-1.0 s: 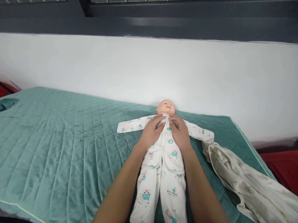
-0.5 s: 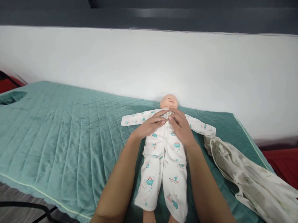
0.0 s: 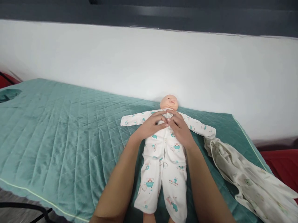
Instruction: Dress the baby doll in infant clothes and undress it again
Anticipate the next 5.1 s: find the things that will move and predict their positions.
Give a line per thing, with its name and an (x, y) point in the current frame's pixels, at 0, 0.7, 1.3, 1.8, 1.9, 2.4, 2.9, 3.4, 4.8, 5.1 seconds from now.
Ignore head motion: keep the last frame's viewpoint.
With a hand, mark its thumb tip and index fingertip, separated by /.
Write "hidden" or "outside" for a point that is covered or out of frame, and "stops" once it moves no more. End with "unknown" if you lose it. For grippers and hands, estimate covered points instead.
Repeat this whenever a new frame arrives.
baby doll: (166, 127) (166, 127) (166, 127) (166, 127) (166, 127) (166, 127) (166, 127) (166, 127) (175, 128) (177, 128)
white patterned baby shirt: (166, 130) (168, 138) (166, 135) (150, 125) (143, 127) (145, 129) (143, 131) (144, 131) (146, 135) (147, 135)
left hand: (170, 125)/(168, 126) (168, 142)/(168, 141) (168, 143)/(163, 141) (147, 122)/(147, 120) (137, 119)/(137, 116) (144, 118)/(146, 112) (142, 116)/(147, 112) (140, 115)/(142, 112) (138, 117)/(143, 117) (137, 120)/(141, 117)
right hand: (169, 119)/(169, 127) (168, 138)/(167, 139) (170, 134)/(168, 140) (186, 128)/(188, 124) (197, 126)/(198, 124) (185, 125)/(181, 119) (193, 121)/(188, 117) (196, 122)/(191, 118) (154, 115)/(153, 114) (156, 113)/(153, 111)

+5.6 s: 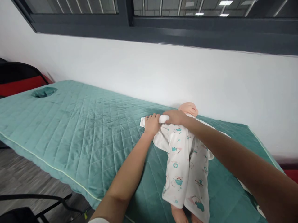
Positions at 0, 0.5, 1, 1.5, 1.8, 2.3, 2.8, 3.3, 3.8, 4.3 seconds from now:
baby doll: (187, 133) (187, 135) (185, 132) (182, 127) (180, 126) (180, 125) (179, 123) (177, 120) (177, 122) (189, 129)
white patterned baby shirt: (161, 136) (162, 137) (173, 139) (221, 149) (223, 149) (223, 144) (223, 144) (221, 147) (220, 146) (231, 149)
left hand: (158, 121)/(160, 117) (155, 122)/(157, 118) (159, 124)/(161, 117) (208, 127)/(206, 125) (206, 126)/(206, 122) (203, 126)/(203, 123) (204, 131)/(206, 127) (200, 124)/(203, 122) (199, 126)/(202, 123) (172, 121)/(171, 120)
right hand: (167, 122)/(166, 121) (174, 120)/(173, 116) (206, 132)/(203, 124) (210, 129)/(207, 123) (213, 130)/(210, 124) (219, 133)/(218, 127) (218, 131)/(217, 127) (222, 133)/(222, 129) (225, 127)/(228, 127) (206, 127)/(204, 123)

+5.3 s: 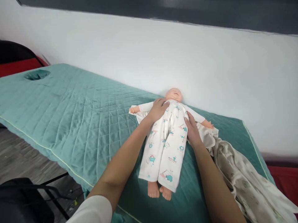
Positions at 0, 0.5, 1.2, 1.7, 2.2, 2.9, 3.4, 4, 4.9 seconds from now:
white patterned baby pants: (166, 142) (165, 145) (168, 150) (166, 159) (165, 169) (170, 158) (172, 180) (170, 190) (168, 203)
left hand: (168, 103)/(170, 103) (180, 125)/(176, 113) (175, 122)/(169, 120) (153, 130)/(153, 126) (152, 130)/(154, 125) (156, 123)/(157, 119) (151, 143)/(154, 139) (157, 143)/(157, 145) (160, 191)/(164, 163)

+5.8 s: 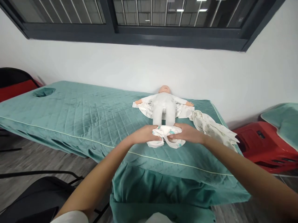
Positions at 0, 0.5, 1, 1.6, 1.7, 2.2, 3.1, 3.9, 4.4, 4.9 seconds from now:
baby doll: (164, 104) (164, 104) (164, 104) (164, 104) (164, 104) (164, 104) (162, 103) (162, 103) (162, 97) (133, 99)
white patterned baby pants: (166, 134) (173, 127) (178, 122) (167, 108) (167, 106) (153, 108) (144, 127) stops
left hand: (162, 140)/(161, 136) (151, 134)/(157, 124) (158, 74)/(143, 78) (142, 68)/(134, 78) (145, 60)/(137, 73) (158, 91)/(144, 73) (144, 110)/(141, 107) (159, 103)/(161, 106) (155, 98)/(159, 102) (123, 102)/(127, 105)
right hand: (170, 136)/(174, 134) (187, 104)/(194, 116) (204, 65)/(212, 72) (202, 66)/(205, 78) (191, 58)/(191, 79) (147, 63)/(157, 71) (165, 93)/(169, 95) (165, 91)/(170, 90) (165, 84)/(171, 82) (140, 90)/(147, 87)

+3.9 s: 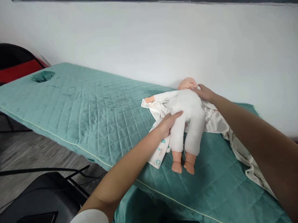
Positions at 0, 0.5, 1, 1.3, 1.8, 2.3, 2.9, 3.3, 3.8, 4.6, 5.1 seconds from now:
baby doll: (186, 107) (190, 101) (145, 99) (128, 92) stops
white patterned baby shirt: (212, 120) (212, 120) (212, 120) (212, 120) (212, 120) (189, 116) (211, 138) (205, 165) (237, 174) (214, 185) (229, 173)
white patterned baby pants: (159, 149) (159, 149) (159, 149) (159, 149) (159, 149) (158, 146) (169, 164) (183, 166) (197, 195) (195, 185) (205, 218)
left hand: (184, 112)/(185, 113) (184, 108)/(186, 112) (128, 108)/(136, 110) (111, 95)/(116, 97) unknown
right hand: (191, 87)/(197, 85) (198, 79)/(204, 74) (155, 85)/(165, 80) (136, 81)/(146, 77) (158, 91)/(164, 91) (196, 107)/(196, 106) (188, 110)/(183, 109) (185, 111)/(181, 108) (231, 103)/(213, 93) (201, 162)/(190, 140) (252, 134)/(228, 123)

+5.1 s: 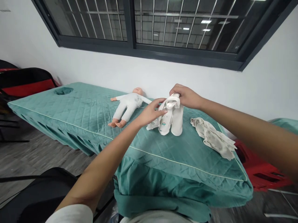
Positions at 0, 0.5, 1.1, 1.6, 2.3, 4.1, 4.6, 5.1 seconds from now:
white patterned baby shirt: (176, 118) (176, 117) (163, 124) (162, 131) (160, 130) (63, 193) (76, 189) (76, 189)
white patterned baby pants: (164, 118) (156, 128) (166, 111) (153, 127) (152, 131) (38, 193) (50, 191) (50, 191)
left hand: (166, 110)/(167, 99) (163, 109)/(164, 108) (158, 113)/(157, 109) (161, 121)/(165, 119) (165, 136)/(167, 127) (58, 188)/(43, 195) unknown
right hand: (175, 99)/(170, 98) (176, 101)/(175, 98) (178, 107)/(181, 102) (166, 128)/(164, 120) (177, 133)/(169, 127) unknown

